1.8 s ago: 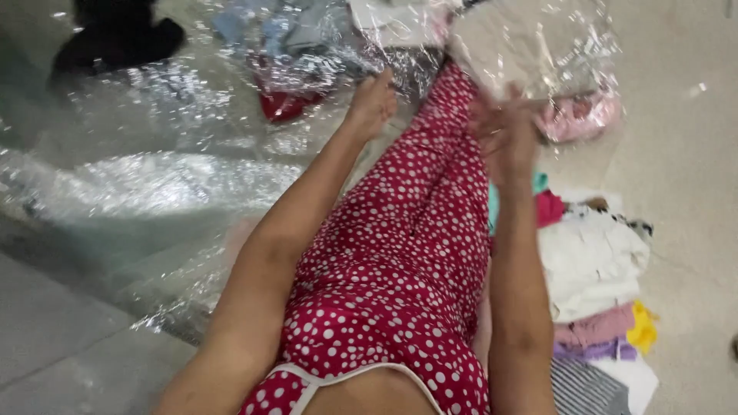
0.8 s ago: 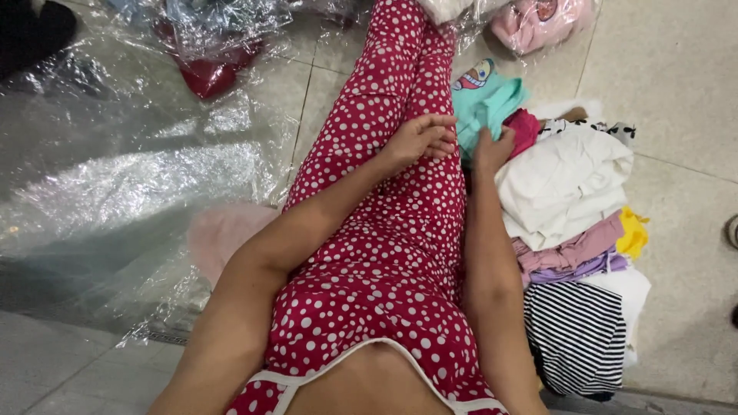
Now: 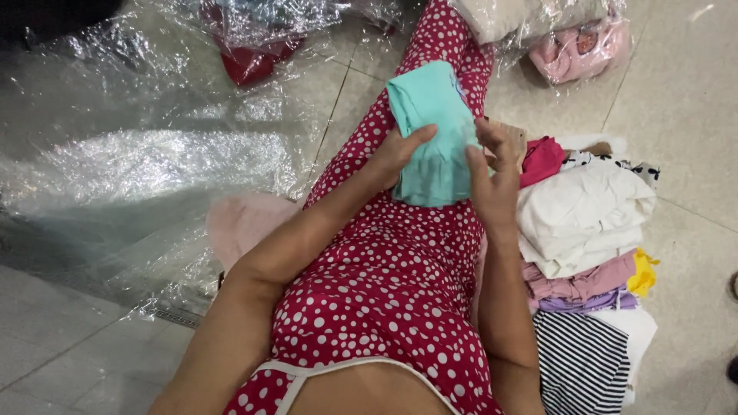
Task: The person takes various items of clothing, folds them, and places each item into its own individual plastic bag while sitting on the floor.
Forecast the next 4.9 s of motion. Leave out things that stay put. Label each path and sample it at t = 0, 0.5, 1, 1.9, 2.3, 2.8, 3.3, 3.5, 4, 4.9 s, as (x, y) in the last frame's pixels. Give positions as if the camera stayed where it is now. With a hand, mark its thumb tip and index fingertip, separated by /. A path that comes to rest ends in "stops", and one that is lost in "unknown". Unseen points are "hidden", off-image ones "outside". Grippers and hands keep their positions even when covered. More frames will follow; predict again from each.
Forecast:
mint green cartoon-print shirt: (432, 133) (422, 118) (433, 105) (414, 84) (414, 91) (430, 99) stops
clear plastic bag: hidden hidden hidden hidden (184, 127) (217, 73) (388, 85) (414, 103) (425, 108) (435, 87)
left hand: (441, 125)/(443, 115) (413, 213)/(421, 180) (392, 80)/(383, 75) (251, 147)/(210, 127) (221, 145)/(217, 144) (237, 53)/(233, 60) (360, 46)/(354, 17) (318, 52)/(280, 35) (354, 58)/(376, 50) (406, 144)/(448, 116)
right hand: (472, 149)/(481, 123) (512, 142)/(496, 128) (492, 112)/(518, 71) (407, 148)/(415, 112) (406, 151)/(413, 119) (404, 151)/(422, 111) (482, 108)/(475, 84) (550, 125)/(551, 109) (575, 110)/(616, 82) (401, 142)/(389, 121)

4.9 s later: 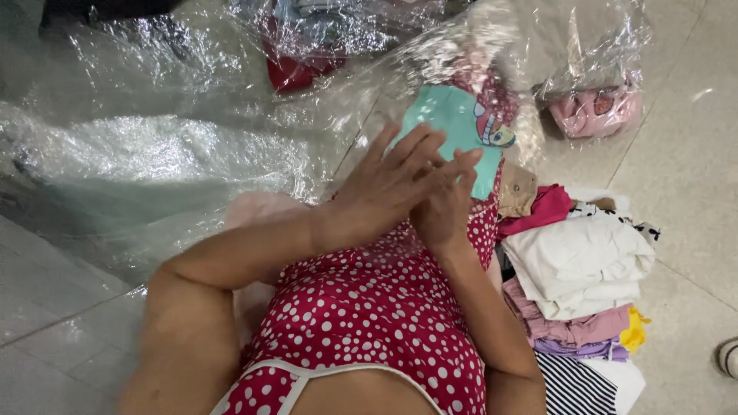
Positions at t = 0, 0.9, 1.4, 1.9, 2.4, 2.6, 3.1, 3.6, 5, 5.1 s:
mint green cartoon-print shirt: (455, 129) (440, 132) (489, 223) (511, 249) (496, 230) (488, 173) (474, 108) (474, 108) (479, 158) (478, 156)
clear plastic bag: (450, 127) (428, 126) (431, 128) (448, 143) (467, 166) (467, 165) (468, 160) (462, 161) (471, 153) (469, 152)
left hand: (418, 172)/(458, 154) (415, 101)/(417, 69) (427, 110)/(437, 72) (486, 171)/(488, 150) (526, 220)/(546, 190) (516, 242)/(536, 223) (469, 253)/(471, 226) (416, 154)/(385, 115) (428, 124)/(424, 148) (426, 117)/(411, 144)
right hand: (413, 170)/(404, 150) (436, 142)/(443, 116) (519, 227)/(502, 210) (552, 259)/(531, 240) (508, 225)/(498, 209) (500, 219)/(497, 199) (432, 257)/(422, 236) (533, 166)/(568, 153) (539, 208)/(527, 219) (524, 205)/(518, 218)

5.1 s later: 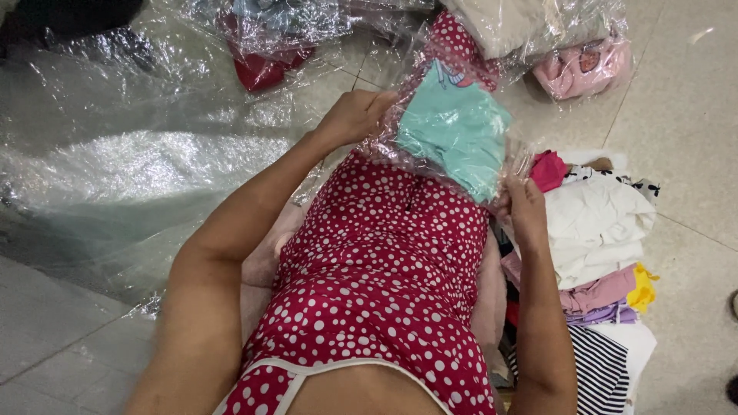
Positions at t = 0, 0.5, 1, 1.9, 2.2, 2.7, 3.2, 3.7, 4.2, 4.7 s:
mint green cartoon-print shirt: (454, 129) (474, 118) (433, 149) (441, 148) (431, 147) (486, 119) (433, 163) (431, 161) (432, 174) outside
clear plastic bag: (447, 127) (467, 120) (432, 149) (429, 148) (423, 147) (477, 118) (424, 157) (422, 158) (423, 168) outside
left hand: (393, 95)/(384, 126) (432, 76)/(424, 97) (351, 135)/(353, 149) (424, 143)/(433, 109) (390, 100)/(344, 66) (353, 86)/(356, 80) (325, 97)/(334, 71) (367, 68)/(372, 81) (368, 162)/(363, 167) outside
right hand: (510, 175)/(505, 189) (541, 183)/(531, 185) (503, 180)/(511, 182) (474, 147)/(474, 140) (485, 133)/(512, 133) (621, 194)/(612, 177) (535, 166)/(535, 146) (511, 130)/(509, 143) (487, 209)/(485, 202) (620, 12)/(596, 14)

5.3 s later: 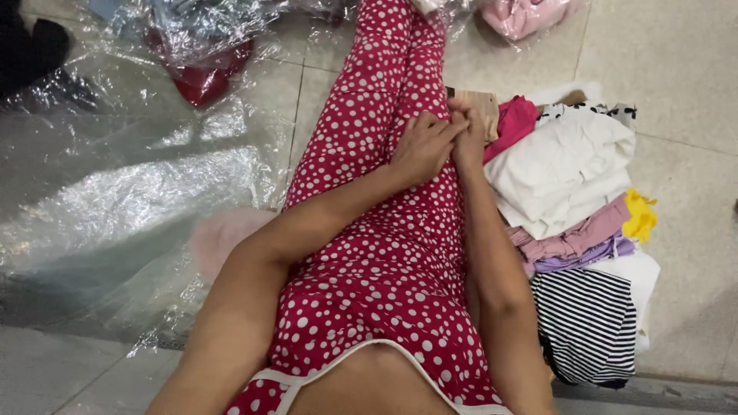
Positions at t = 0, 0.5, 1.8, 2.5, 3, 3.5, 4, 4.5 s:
beige and brown ribbed garment: (477, 113) (459, 119) (376, 140) (377, 119) (416, 117) (422, 117) (376, 106) (373, 110)
left hand: (453, 145)/(464, 126) (445, 150)/(451, 147) (339, 130)/(354, 123) (323, 87)/(318, 76) (421, 94)/(403, 51) (392, 104)/(405, 93) (312, 118)/(319, 105) (219, 181)/(218, 170)
right hand: (453, 112)/(449, 102) (456, 135)/(470, 134) (443, 117)/(445, 119) (432, 119)/(462, 79) (459, 86)/(441, 87) (433, 101)/(422, 32) (370, 113)/(373, 79) (364, 116)/(371, 87)

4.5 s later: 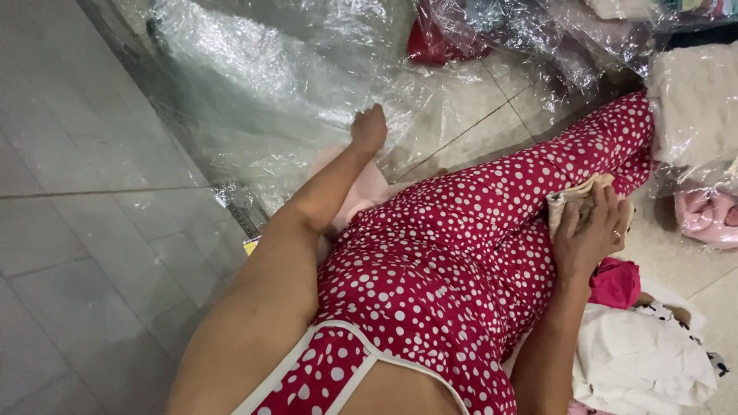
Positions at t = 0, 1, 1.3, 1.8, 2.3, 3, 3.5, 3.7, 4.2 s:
beige and brown ribbed garment: (580, 203) (592, 246) (592, 246) (592, 246) (592, 246) (592, 246) (602, 242) (619, 236) (686, 370)
clear plastic bag: (375, 92) (469, 165) (488, 170) (585, 199) (614, 231) (580, 226) (582, 224) (567, 215) (589, 225)
left hand: (372, 126)/(377, 117) (509, 316)/(513, 311) (485, 327)/(494, 323) (473, 205)/(469, 193) (567, 223)/(602, 197) (648, 267)/(652, 245) (625, 195)/(637, 193) (623, 218)/(652, 199) (636, 262)/(679, 258)
right hand: (573, 203)/(597, 186) (613, 220)/(608, 181) (502, 288)/(602, 237) (593, 312)/(581, 294) (706, 324)/(701, 304) (679, 291)/(664, 283) (542, 270)/(612, 230) (648, 238)/(608, 226) outside/(709, 372)

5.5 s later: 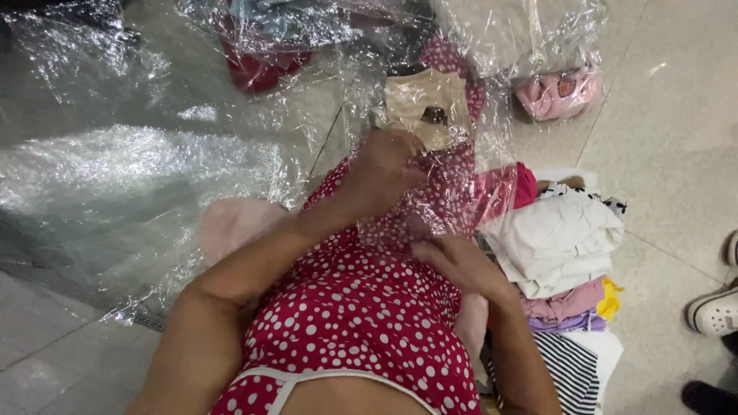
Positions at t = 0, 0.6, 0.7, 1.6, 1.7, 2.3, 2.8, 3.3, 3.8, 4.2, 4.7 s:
beige and brown ribbed garment: (424, 110) (438, 84) (449, 79) (441, 94) (439, 94) (437, 100) (443, 90) (423, 153) stops
clear plastic bag: (429, 144) (439, 131) (447, 139) (448, 109) (443, 105) (438, 111) (451, 101) (428, 158) (422, 162) (426, 160) (430, 161)
left hand: (429, 176)/(420, 157) (366, 90)/(377, 68) (371, 87)/(384, 82) (371, 100)/(378, 121) (378, 92)/(373, 116) (371, 92)/(361, 90) (392, 53)/(391, 61) (349, 151)/(365, 149) (359, 72)/(368, 66) (370, 73)/(370, 82) (389, 155)/(372, 154)
right hand: (409, 253)/(420, 261) (535, 140)/(553, 111) (560, 153)/(555, 141) (525, 169)/(513, 184) (518, 164)/(508, 177) (508, 136)/(513, 143) (531, 119)/(533, 118) (503, 211)/(486, 197) (514, 158)/(519, 127) (514, 141)/(515, 135) (480, 199)/(480, 187)

